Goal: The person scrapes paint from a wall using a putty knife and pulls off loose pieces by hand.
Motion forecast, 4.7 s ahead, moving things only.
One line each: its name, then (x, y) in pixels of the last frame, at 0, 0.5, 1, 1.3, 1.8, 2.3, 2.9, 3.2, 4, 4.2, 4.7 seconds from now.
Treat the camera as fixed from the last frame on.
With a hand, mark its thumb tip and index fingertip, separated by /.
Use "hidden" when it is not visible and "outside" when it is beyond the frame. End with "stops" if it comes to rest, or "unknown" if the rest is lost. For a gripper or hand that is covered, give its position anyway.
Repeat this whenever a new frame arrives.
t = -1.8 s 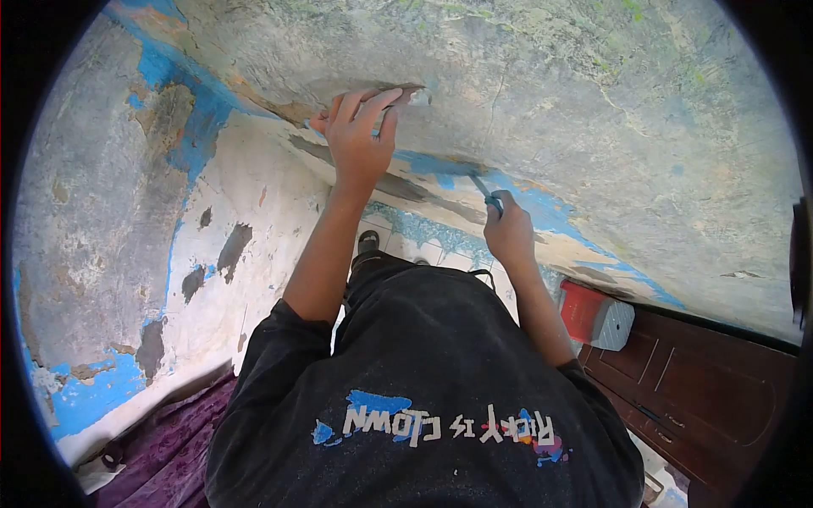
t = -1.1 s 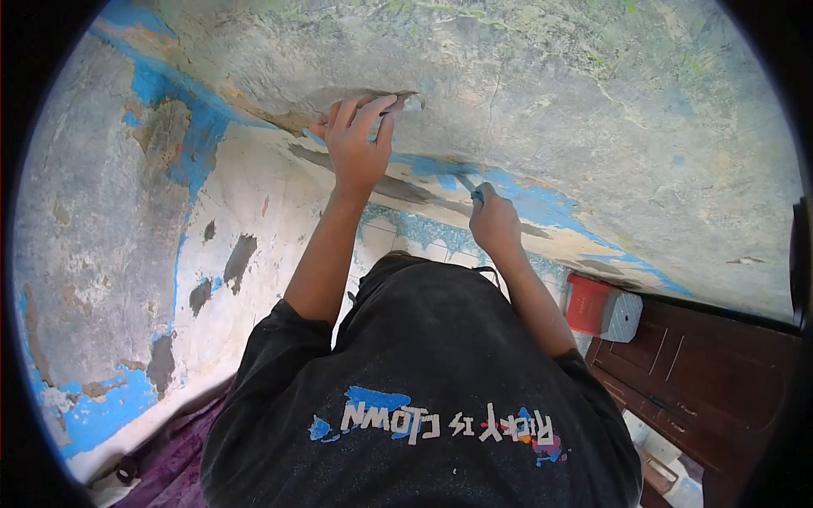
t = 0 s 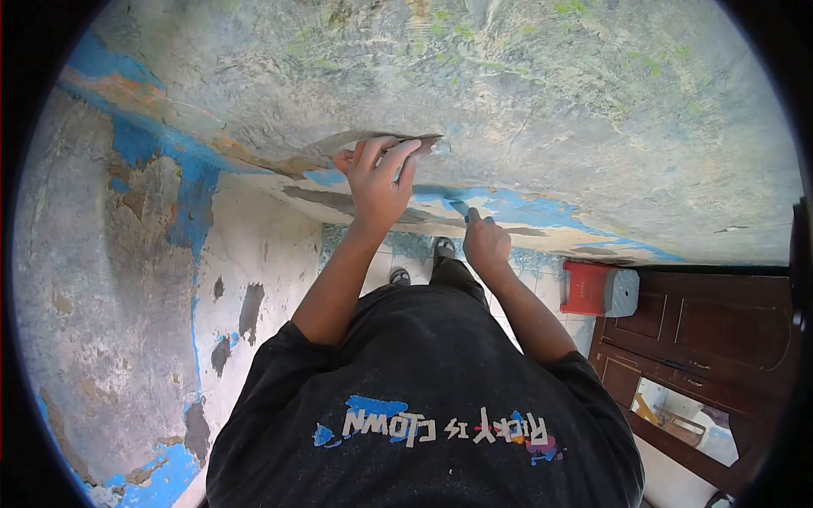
right hand: (470, 224)/(474, 219) (474, 227)/(479, 220) (475, 235)/(474, 220) (473, 236)/(473, 220) (472, 242)/(471, 227) (469, 235)/(472, 225) (462, 224)/(455, 229) stops

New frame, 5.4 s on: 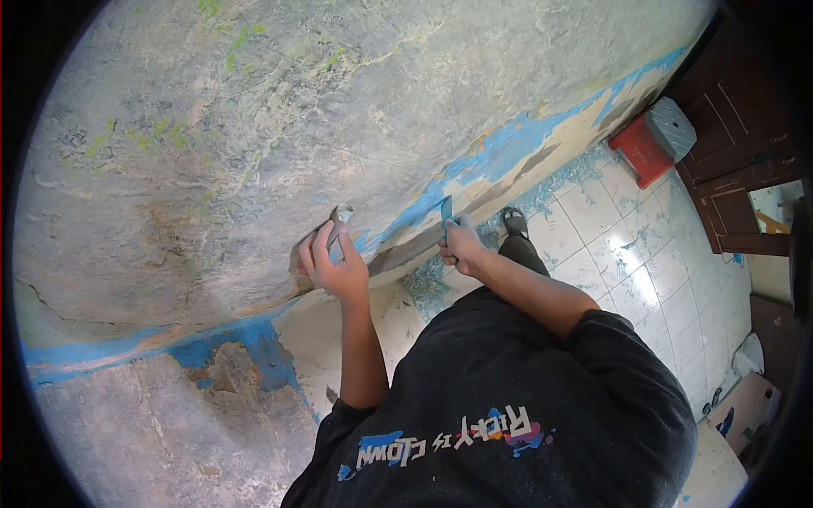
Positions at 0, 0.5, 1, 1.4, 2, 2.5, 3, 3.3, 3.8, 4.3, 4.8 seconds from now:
blue-handled putty knife: (447, 217) (436, 218) (447, 216) (445, 217) (450, 219) (477, 213) (527, 201) (516, 192) (500, 178) (493, 187) (485, 190)
orange-handled metal scraper: (327, 237) (325, 238) (324, 238) (325, 238) (325, 236) (323, 239) (329, 238) (364, 231) (373, 226) (366, 241) (352, 244)
left hand: (342, 230)/(332, 224) (340, 228)/(330, 223) (340, 230)/(330, 223) (341, 232)/(333, 227) (343, 231)/(333, 225) (340, 232)/(330, 226) (344, 231)/(332, 224) (379, 221)/(364, 212) (386, 211)/(372, 200) (378, 225)/(361, 218) (366, 229)/(351, 223)
right hand: (446, 220)/(448, 223) (438, 221)/(439, 226) (446, 216)/(447, 220) (447, 218)/(448, 221) (450, 218)/(451, 223) (474, 213)/(475, 217) (528, 207)/(529, 207) (525, 198)/(520, 189) (510, 184)/(503, 178) (503, 191)/(496, 182) (496, 196)/(490, 187)

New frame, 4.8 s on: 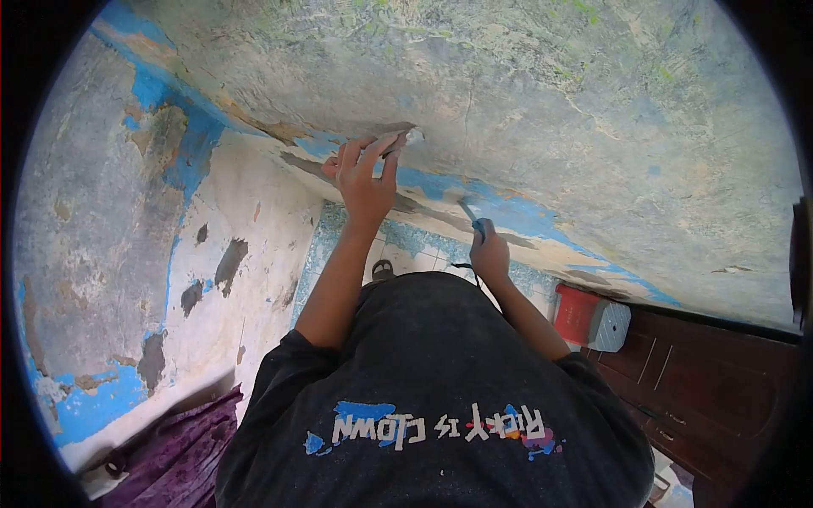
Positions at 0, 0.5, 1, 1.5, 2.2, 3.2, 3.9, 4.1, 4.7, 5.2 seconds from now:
blue-handled putty knife: (475, 221) (479, 222) (479, 224) (475, 261) (546, 305) (533, 261) (546, 253) stops
orange-handled metal scraper: (375, 151) (372, 143) (375, 138) (393, 156) (494, 263) (525, 229) (548, 207) (551, 206) (551, 202) (555, 199)
left hand: (396, 154)/(395, 139) (387, 150)/(388, 134) (391, 149)/(392, 132) (411, 165)/(410, 149) (509, 267)/(512, 254) (532, 239)/(541, 227) (550, 218)/(563, 213) (554, 214)/(565, 213) (553, 208)/(567, 207) (557, 206)/(568, 204)
right hand: (477, 233)/(480, 223) (478, 235)/(483, 228) (480, 232)/(487, 230) (468, 264)/(477, 261) (549, 310)/(541, 312) (530, 262)/(526, 261) (544, 256)/(538, 253) (542, 257)/(536, 256) (540, 254)/(535, 256) (544, 250)/(539, 251)

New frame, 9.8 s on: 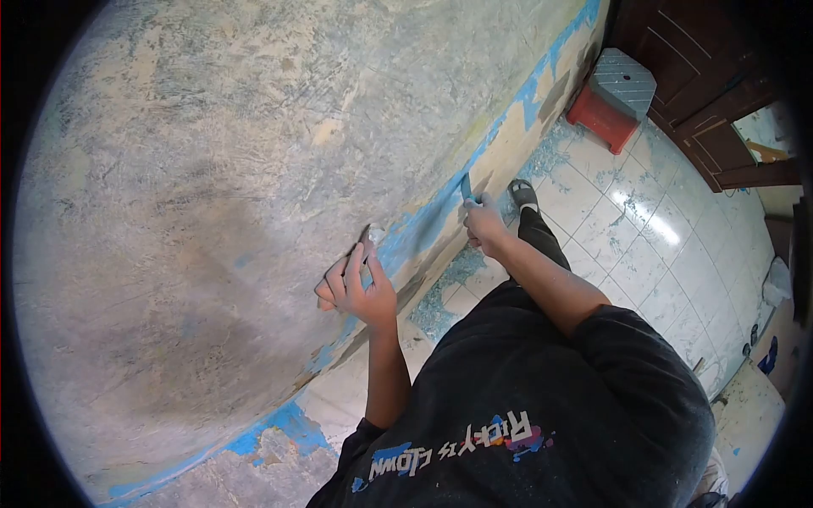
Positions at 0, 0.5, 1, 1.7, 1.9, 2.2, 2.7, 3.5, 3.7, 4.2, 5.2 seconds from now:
right hand: (468, 203)/(470, 207) (471, 196)/(472, 201) (477, 196)/(478, 200) (477, 195)/(480, 201) (478, 193)/(480, 197) (479, 192)/(481, 196) (480, 192)/(483, 196) (474, 192)/(477, 196) (469, 191)/(473, 193) (471, 191)/(474, 187) (460, 203)/(465, 205)

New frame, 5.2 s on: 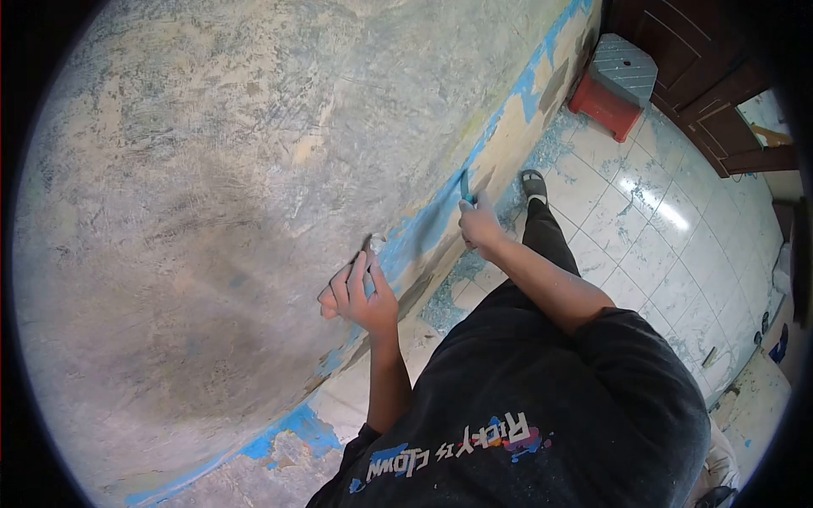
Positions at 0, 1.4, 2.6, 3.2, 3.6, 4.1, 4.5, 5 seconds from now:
blue-handled putty knife: (466, 196) (473, 193) (541, 196) (552, 126) (539, 101) (536, 98) stops
orange-handled metal scraper: (353, 274) (354, 278) (368, 271) (444, 139) (445, 90) (448, 75) (445, 78) (446, 87)
left hand: (371, 265)/(362, 257) (371, 267)/(363, 258) (391, 255)/(379, 248) (462, 134)/(458, 114) (464, 92)/(463, 74) (464, 79)/(458, 58) (462, 80)/(459, 60) (462, 86)/(459, 66)
right hand: (459, 203)/(465, 205) (471, 196)/(476, 198) (538, 177)/(537, 184) (552, 126)/(551, 134) (536, 105)/(535, 108) (535, 99)/(535, 106) (538, 101)/(536, 108) (537, 94)/(535, 101)

